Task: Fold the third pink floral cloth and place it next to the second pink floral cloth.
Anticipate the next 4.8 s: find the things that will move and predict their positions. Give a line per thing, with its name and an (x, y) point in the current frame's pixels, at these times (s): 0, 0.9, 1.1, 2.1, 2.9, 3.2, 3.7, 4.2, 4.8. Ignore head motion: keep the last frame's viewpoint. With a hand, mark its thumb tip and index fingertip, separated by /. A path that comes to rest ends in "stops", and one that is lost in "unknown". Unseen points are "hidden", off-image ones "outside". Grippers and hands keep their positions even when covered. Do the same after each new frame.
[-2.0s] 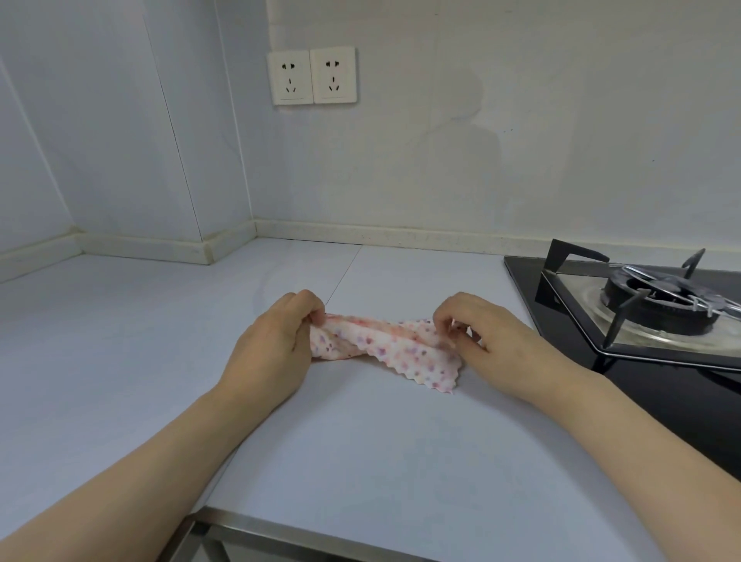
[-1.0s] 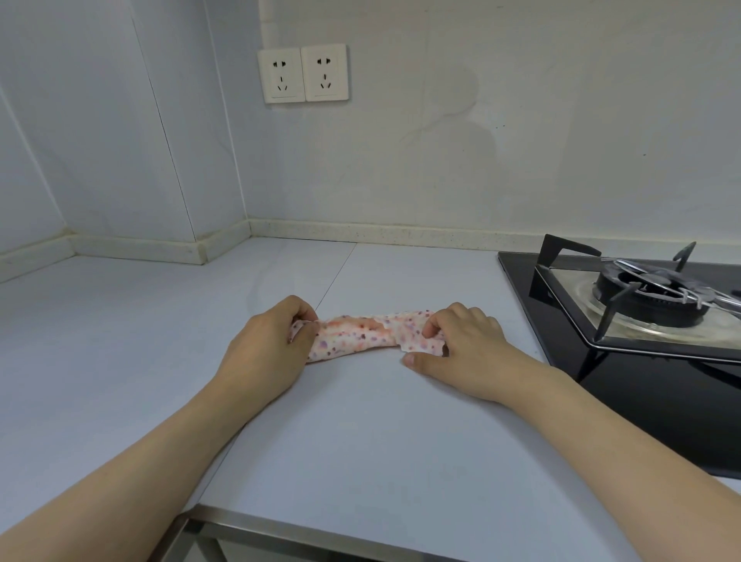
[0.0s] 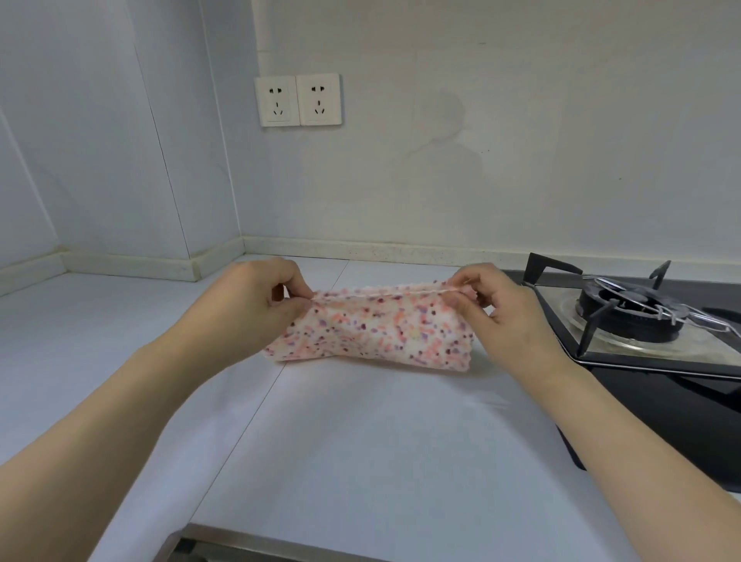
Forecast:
pink floral cloth: (376, 328) (378, 371) (376, 344) (384, 385) (371, 384) (364, 419) (360, 455) (375, 445) (373, 415)
left hand: (307, 300)/(310, 305) (321, 364)/(325, 357) (329, 357)/(327, 340) (410, 424)/(378, 349) (298, 374)/(316, 352) (244, 434)/(278, 415) (252, 558)/(283, 480) (341, 412)/(345, 402) (341, 394)/(331, 410)
right hand: (447, 295)/(447, 288) (454, 283)/(448, 289) (484, 254)/(480, 257) (411, 366)/(421, 337) (398, 384)/(396, 349) outside/(318, 468) (360, 558)/outside (435, 403)/(422, 428) (436, 376)/(431, 379)

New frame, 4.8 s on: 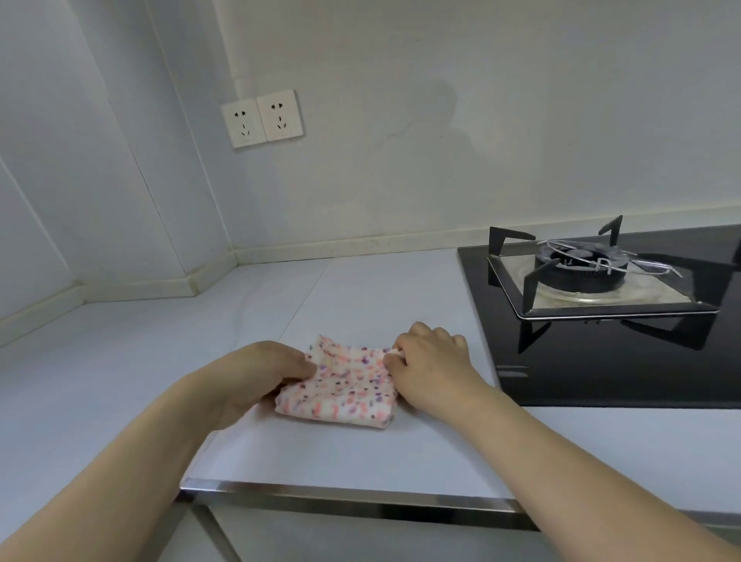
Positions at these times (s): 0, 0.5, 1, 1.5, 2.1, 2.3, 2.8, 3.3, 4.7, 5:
pink floral cloth: (342, 386) (340, 381) (358, 379) (348, 379) (354, 392) (355, 391) (347, 384) (381, 360) (682, 92) outside
left hand: (311, 370)/(306, 386) (315, 369)/(298, 385) (382, 392)/(354, 385) (374, 413)/(345, 386) (369, 410)/(356, 394) (386, 433)/(358, 395) (303, 336)/(298, 348) (337, 313)/(339, 336) (589, 59)/(589, 88) outside
right hand: (392, 346)/(394, 350) (386, 348)/(379, 350) (388, 346)/(398, 349) (384, 352)/(401, 353) (389, 353)/(406, 348) (389, 352)/(413, 343) (377, 342)/(390, 342) (405, 298)/(406, 316) outside outside

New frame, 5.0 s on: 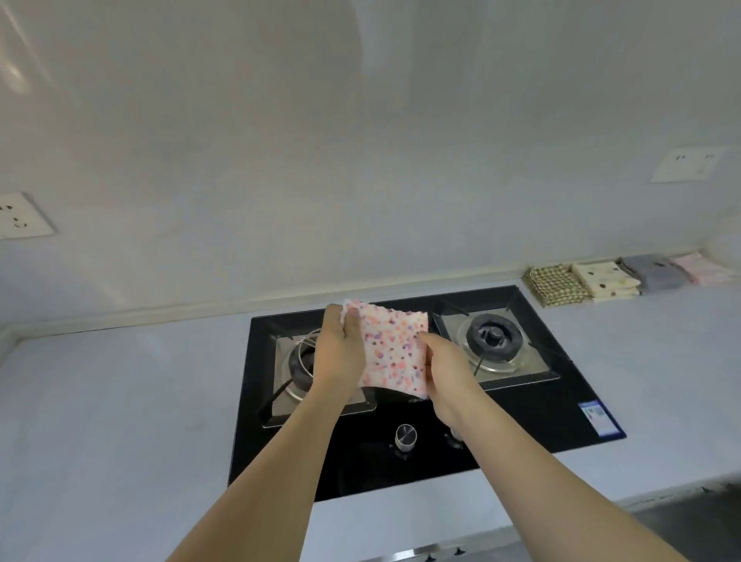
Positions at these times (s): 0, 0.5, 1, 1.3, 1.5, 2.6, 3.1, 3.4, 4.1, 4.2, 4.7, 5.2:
pink floral cloth: (391, 349) (558, 291) (679, 286) (720, 284) (738, 271) (707, 258) (714, 257) (711, 259) (703, 261) (700, 262) (690, 268) (695, 265)
green checkered cloth: (556, 285) (556, 285) (556, 285) (556, 285) (556, 285) (556, 285) (556, 285) (554, 282) (571, 279) (573, 279) (583, 276) (587, 272)
cream polka-dot cloth: (606, 279) (606, 279) (606, 279) (606, 279) (606, 279) (606, 279) (606, 279) (606, 279) (606, 279) (606, 279) (611, 278) (618, 271)
left hand: (351, 306)/(351, 310) (516, 273)/(519, 283) (640, 271)/(629, 277) (686, 274)/(688, 274) (704, 264)/(711, 267) (683, 245)/(680, 245) (598, 261)/(572, 264) (576, 258)/(542, 266) (592, 253)/(547, 273) (592, 255)/(548, 273) (596, 258)/(556, 273) (620, 253)/(576, 262)
right hand: (418, 336)/(401, 340) (581, 301)/(571, 294) (695, 297)/(680, 294) outside/(728, 287) outside (713, 252)/(715, 256) (675, 255)/(699, 260) (671, 254)/(698, 257) (663, 251)/(688, 263) (661, 252)/(686, 263) (648, 258)/(676, 266) (651, 259)/(659, 252)

